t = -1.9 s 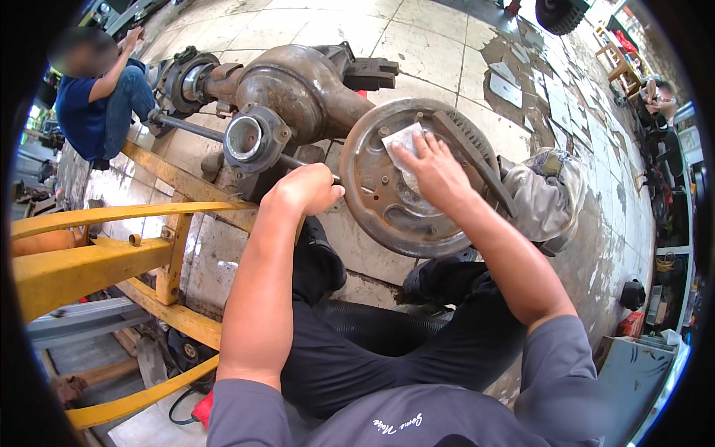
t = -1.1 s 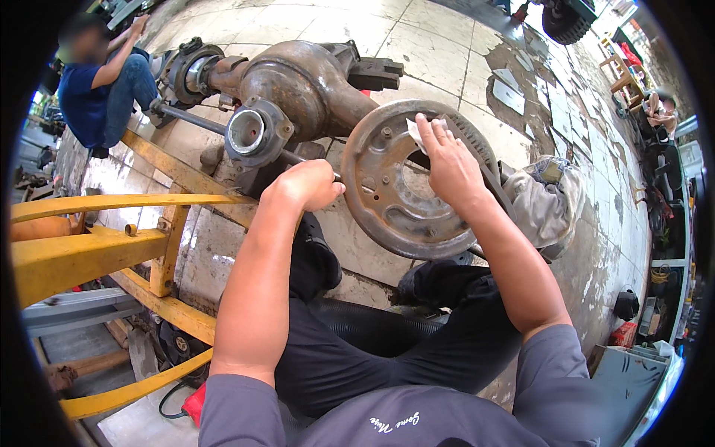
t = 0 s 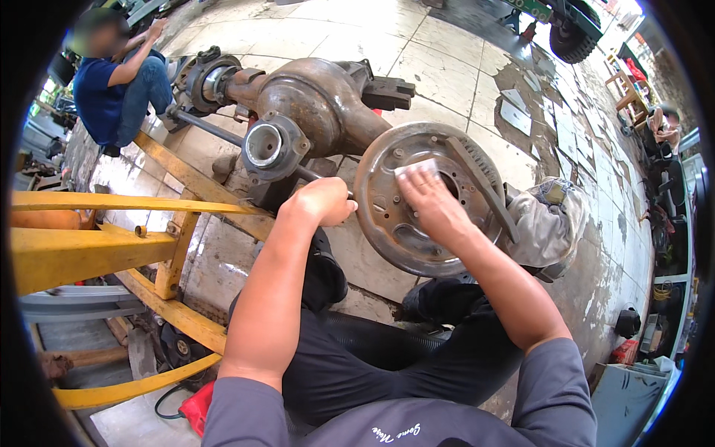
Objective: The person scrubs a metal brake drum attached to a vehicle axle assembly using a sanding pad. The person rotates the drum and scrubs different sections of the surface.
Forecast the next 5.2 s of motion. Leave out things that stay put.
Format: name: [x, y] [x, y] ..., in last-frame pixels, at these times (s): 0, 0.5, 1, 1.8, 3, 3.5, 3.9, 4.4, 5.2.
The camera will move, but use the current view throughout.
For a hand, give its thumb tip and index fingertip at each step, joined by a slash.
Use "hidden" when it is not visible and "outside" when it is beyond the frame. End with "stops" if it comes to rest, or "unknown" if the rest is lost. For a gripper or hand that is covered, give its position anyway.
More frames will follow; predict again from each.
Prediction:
red sandpaper piece with white backing: [417, 175] [426, 171] [424, 169] [413, 171] [424, 162] [418, 170] [416, 176] [434, 165] [439, 247]
right hand: [425, 199]/[408, 171] [427, 197]/[411, 172] [427, 197]/[405, 172] [418, 200]/[395, 176] [436, 190]/[414, 165] [440, 199]/[414, 168] [436, 196]/[413, 171] [454, 189]/[434, 158] [488, 195]/[496, 166]

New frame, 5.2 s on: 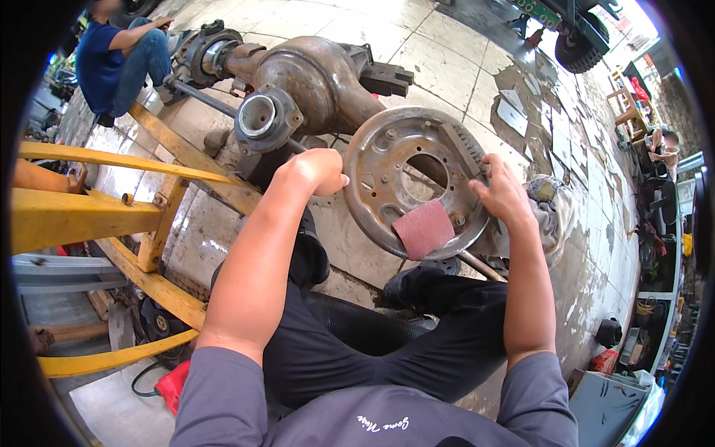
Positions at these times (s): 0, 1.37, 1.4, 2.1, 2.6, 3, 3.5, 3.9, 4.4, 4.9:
wooden-handled wire brush: [474, 164] [421, 167] [436, 159] [440, 156] [455, 142] [421, 163] [443, 149] [442, 158] [461, 144] [454, 140]
left hand: [344, 180]/[326, 181] [350, 198]/[329, 182] [350, 199]/[329, 182] [348, 196]/[327, 180] [340, 197]/[322, 181] [337, 196]/[321, 180] [337, 201]/[321, 184] [335, 204]/[317, 187] [340, 196]/[322, 184] [340, 190]/[320, 181]
right hand: [476, 184]/[486, 157] [437, 183]/[429, 151] [441, 178]/[434, 148] [441, 173]/[436, 142] [451, 168]/[445, 137] [431, 183]/[418, 150] [445, 175]/[434, 143] [438, 178]/[423, 149] [463, 172]/[454, 139] [455, 166]/[448, 133]

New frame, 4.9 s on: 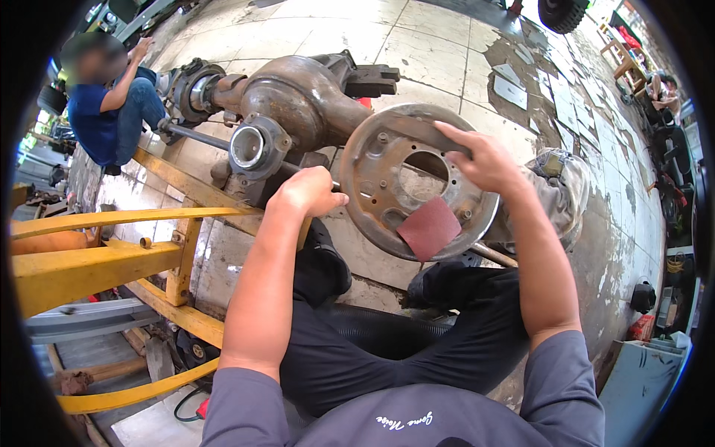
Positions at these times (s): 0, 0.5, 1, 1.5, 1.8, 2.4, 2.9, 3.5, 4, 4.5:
wooden-handled wire brush: [433, 136] [464, 147] [496, 131] [481, 146] [426, 138] [410, 144] [430, 154] [432, 146] [403, 167] [420, 156]
left hand: [342, 203]/[323, 197] [345, 203]/[330, 193] [349, 202]/[331, 193] [346, 202]/[328, 192] [344, 202]/[327, 192] [345, 203]/[330, 194] [348, 195]/[341, 188] [350, 196]/[340, 186] [345, 201]/[327, 192] [339, 207]/[325, 193]
right hand: [453, 158]/[440, 125] [482, 166]/[471, 135] [508, 156]/[499, 125] [490, 166]/[480, 134] [448, 158]/[439, 125] [429, 168]/[426, 135] [449, 169]/[446, 135] [451, 165]/[444, 132] [426, 185]/[409, 152] [443, 178]/[425, 145]

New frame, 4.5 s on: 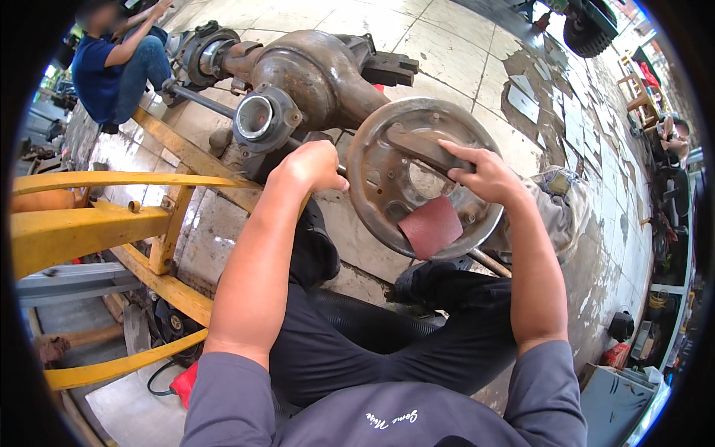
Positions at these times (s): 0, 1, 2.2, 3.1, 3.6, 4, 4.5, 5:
red sandpaper piece with white backing: [431, 227] [431, 227] [432, 226] [438, 202] [423, 218] [442, 130] [424, 128] [424, 130]
wooden-handled wire brush: [433, 153] [447, 160] [487, 147] stops
left hand: [341, 191]/[327, 175] [351, 177]/[330, 173] [353, 176]/[336, 167] [356, 177]/[333, 169] [357, 178]/[334, 171] [358, 177]/[336, 170] [364, 177]/[349, 172] unknown
right hand: [451, 178]/[438, 143] [466, 176]/[459, 141] [451, 199]/[450, 185] [451, 192]/[454, 183] [426, 222]/[424, 207] [440, 144]/[433, 125] [410, 151]/[418, 126] [412, 150]/[419, 128]

